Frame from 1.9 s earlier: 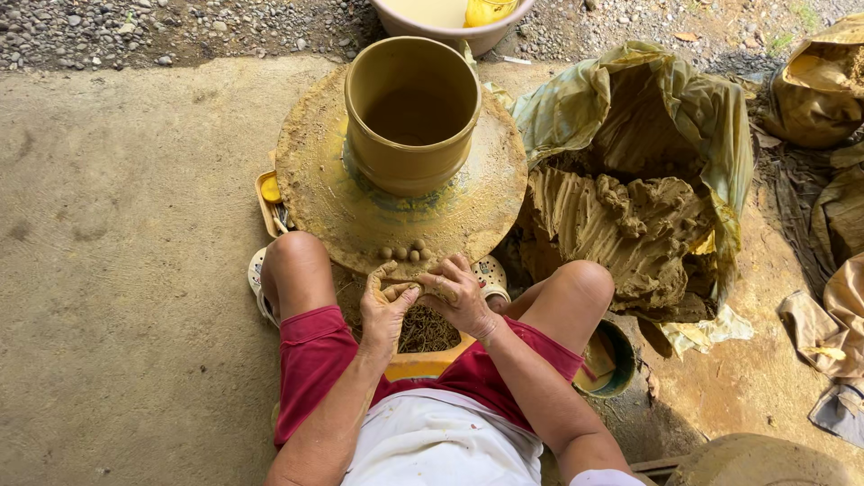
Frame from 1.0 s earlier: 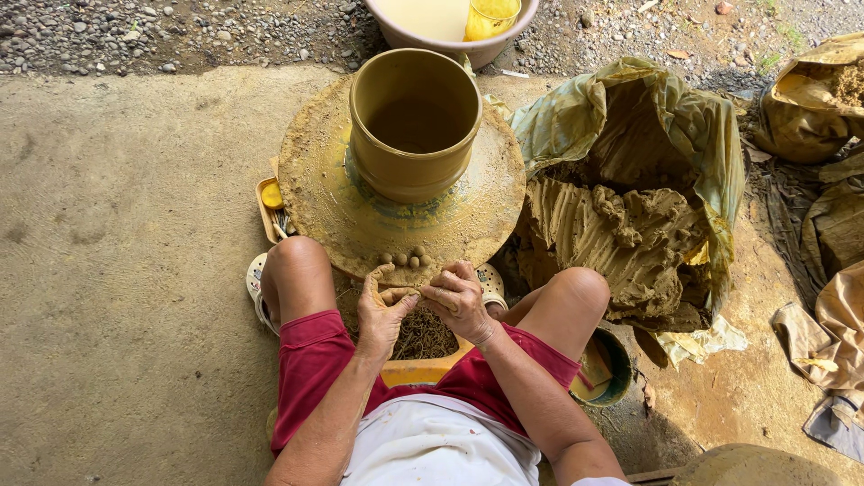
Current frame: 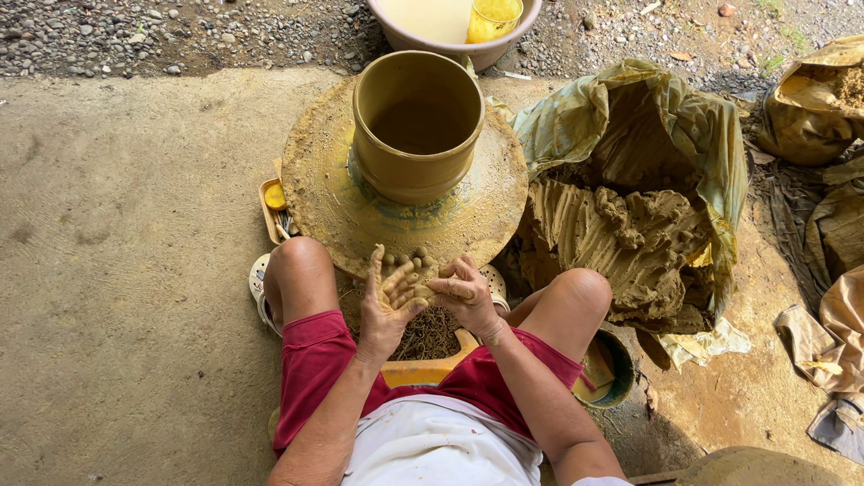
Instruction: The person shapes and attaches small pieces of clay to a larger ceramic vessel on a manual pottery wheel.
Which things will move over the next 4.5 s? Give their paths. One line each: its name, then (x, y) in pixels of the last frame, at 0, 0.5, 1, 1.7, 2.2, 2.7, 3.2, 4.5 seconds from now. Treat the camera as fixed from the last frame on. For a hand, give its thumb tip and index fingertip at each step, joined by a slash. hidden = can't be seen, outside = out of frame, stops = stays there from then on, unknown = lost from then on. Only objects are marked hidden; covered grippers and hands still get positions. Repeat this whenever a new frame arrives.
small clay petal: (420, 288) (411, 290) (415, 284) (424, 242) (414, 238) (402, 217) (406, 197) (406, 196)
left hand: (423, 300)/(379, 251) (423, 297)/(399, 257) (419, 295)/(392, 254) (416, 256)/(386, 206) (414, 252)/(383, 205) (405, 224)/(398, 213) (411, 202)/(405, 193) (416, 200)/(367, 181)
right hand: (430, 302)/(430, 282) (425, 305)/(421, 286) (427, 300)/(425, 283) (434, 253)/(433, 234) (424, 247)/(423, 230) (443, 232)/(457, 198) (458, 225)/(471, 197) (462, 225)/(471, 198)

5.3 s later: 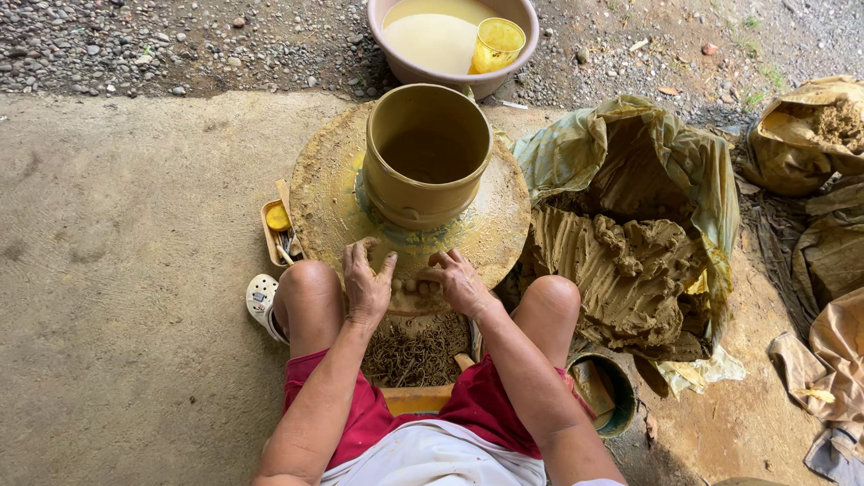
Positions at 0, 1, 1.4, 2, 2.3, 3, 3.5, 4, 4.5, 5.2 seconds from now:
small clay petal: hidden (420, 274) (423, 275) (423, 275) (423, 274) (422, 274) (422, 272) (424, 272) (423, 276) (446, 240)
left hand: (395, 254)/(374, 242) (422, 275)/(416, 257) (425, 276)/(412, 250) (419, 278)/(407, 249) (419, 277)/(403, 245) (422, 276)/(404, 243) (419, 278)/(400, 242) (415, 275)/(395, 242) (421, 277)/(400, 242) (394, 261)/(382, 244)
right hand: (439, 293)/(418, 278) (425, 285)/(425, 267) (426, 287)/(428, 271) (428, 285)/(429, 270) (427, 284)/(428, 270) (427, 290)/(422, 267) (427, 285)/(425, 268) (431, 282)/(430, 265) (427, 293)/(426, 262) (447, 245)/(447, 237)

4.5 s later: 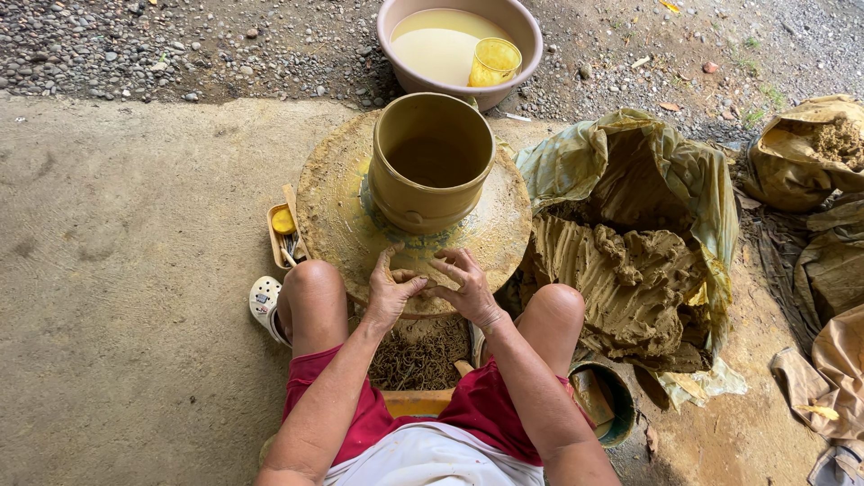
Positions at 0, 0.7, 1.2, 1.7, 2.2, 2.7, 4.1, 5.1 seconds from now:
small clay petal: (427, 277) (449, 242) (441, 224) (437, 223) stops
left hand: (424, 277)/(404, 243) (398, 262)/(387, 244) (397, 263)/(385, 242) (397, 263)/(384, 243) (397, 265)/(385, 245) (395, 259)/(383, 240) (432, 282)/(417, 252) (427, 284)/(408, 247)
right hand: (430, 293)/(430, 262) (450, 247)/(451, 238) (444, 226)/(448, 220) (439, 226)/(446, 222) (440, 227)/(469, 214) (444, 278)/(455, 256) (433, 292)/(433, 274) (434, 289)/(435, 277)

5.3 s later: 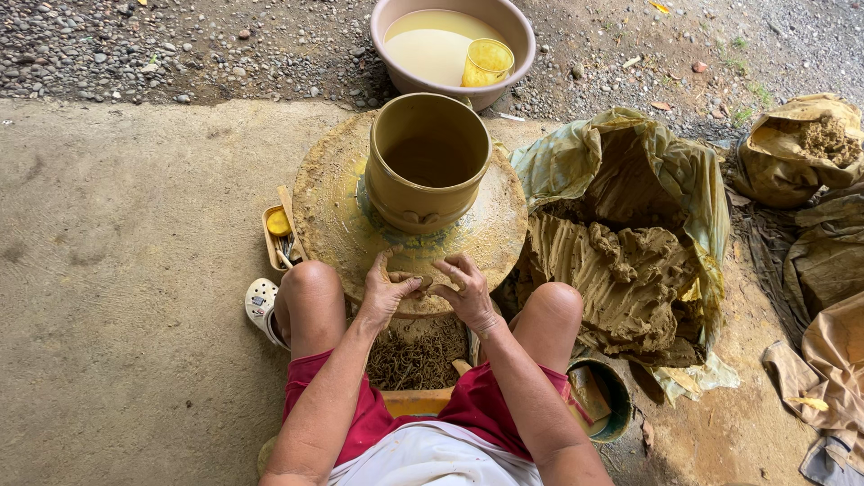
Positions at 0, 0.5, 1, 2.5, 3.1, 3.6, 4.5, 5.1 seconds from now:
small clay petal: (425, 279) (425, 280) (426, 279) (423, 281) (424, 277) (427, 277) (439, 238) (426, 219)
left hand: (418, 278)/(403, 247) (420, 280)/(407, 249) (424, 285)/(408, 248) (420, 280)/(407, 251) (420, 278)/(401, 243) (424, 279)/(407, 240) (391, 258)/(379, 240) (392, 258)/(379, 240)
right hand: (431, 290)/(433, 262) (427, 297)/(428, 269) (428, 291)/(428, 274) (424, 295)/(430, 267) (430, 289)/(431, 271) (435, 284)/(435, 265) (441, 244)/(440, 236) (434, 223)/(434, 215)

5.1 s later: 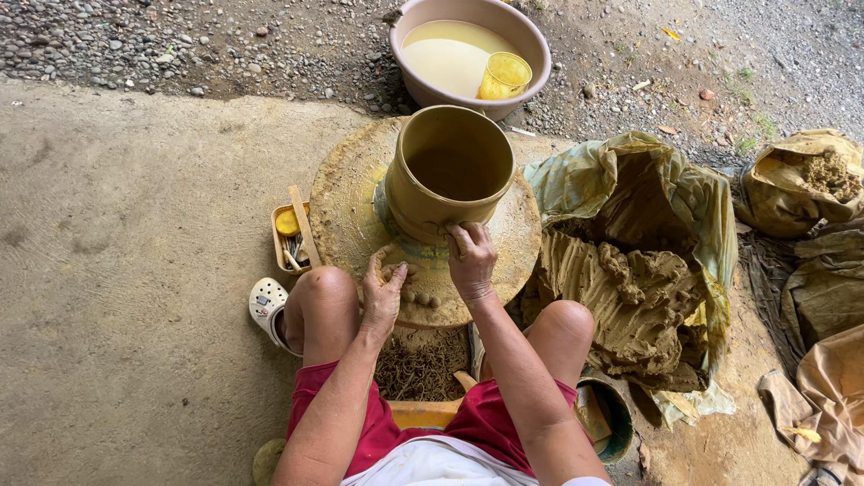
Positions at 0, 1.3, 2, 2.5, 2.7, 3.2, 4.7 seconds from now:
round clay-covered pottery wheel: (425, 221) (425, 221) (425, 221) (425, 221) (425, 221) (425, 221) (280, 188)
large cylindrical clay pot: (450, 173) (450, 173) (450, 173) (450, 173) (450, 173) (450, 173) (275, 129)
small clay petal: (444, 229) (443, 228) (469, 221) stops
small clay ball: (433, 302) (433, 302) (449, 291) (481, 282) (474, 282) (522, 265) (522, 265)
left hand: (405, 266)/(392, 247) (399, 265)/(388, 248) (415, 286)/(414, 265) (403, 299)/(424, 284) (412, 306)/(424, 283) (411, 296)/(428, 287) (315, 274)/(316, 262)
right hand: (450, 234)/(450, 225) (444, 236)/(481, 227) (445, 291)/(440, 276) (465, 283)/(470, 280) (461, 276)/(463, 270) (456, 197)/(451, 195) (438, 246)/(455, 221)

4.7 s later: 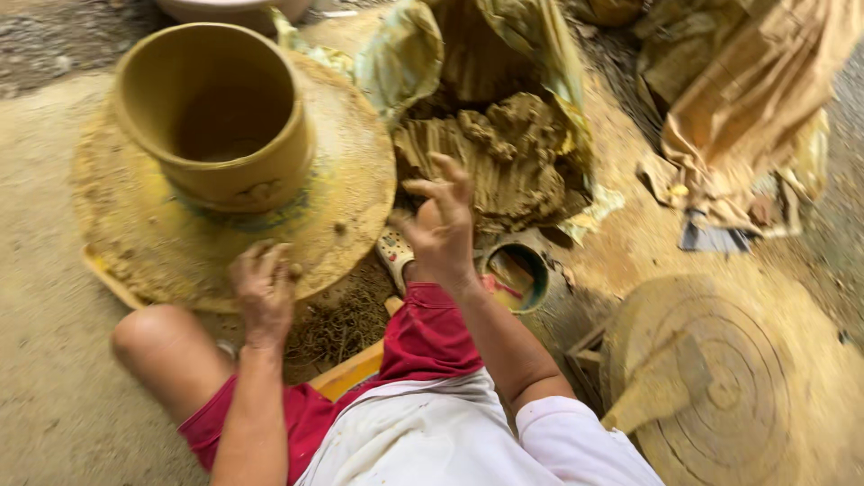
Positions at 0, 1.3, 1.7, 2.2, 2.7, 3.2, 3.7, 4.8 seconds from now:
round clay-covered pottery wheel: (235, 178) (403, 199) (390, 194) stops
large cylindrical clay pot: (216, 116) (415, 147) (401, 136) stops
left hand: (288, 262)/(286, 250) (378, 245)/(347, 226) (382, 247)/(357, 227) (392, 250)/(366, 230) (399, 257)/(373, 234) stops
right hand: (404, 217)/(415, 189) (502, 226)/(507, 235) (426, 227)/(438, 194) (423, 227)/(437, 189) (433, 200)/(461, 192) (429, 185)/(459, 179) (418, 200)/(460, 183) (431, 199)/(479, 177)

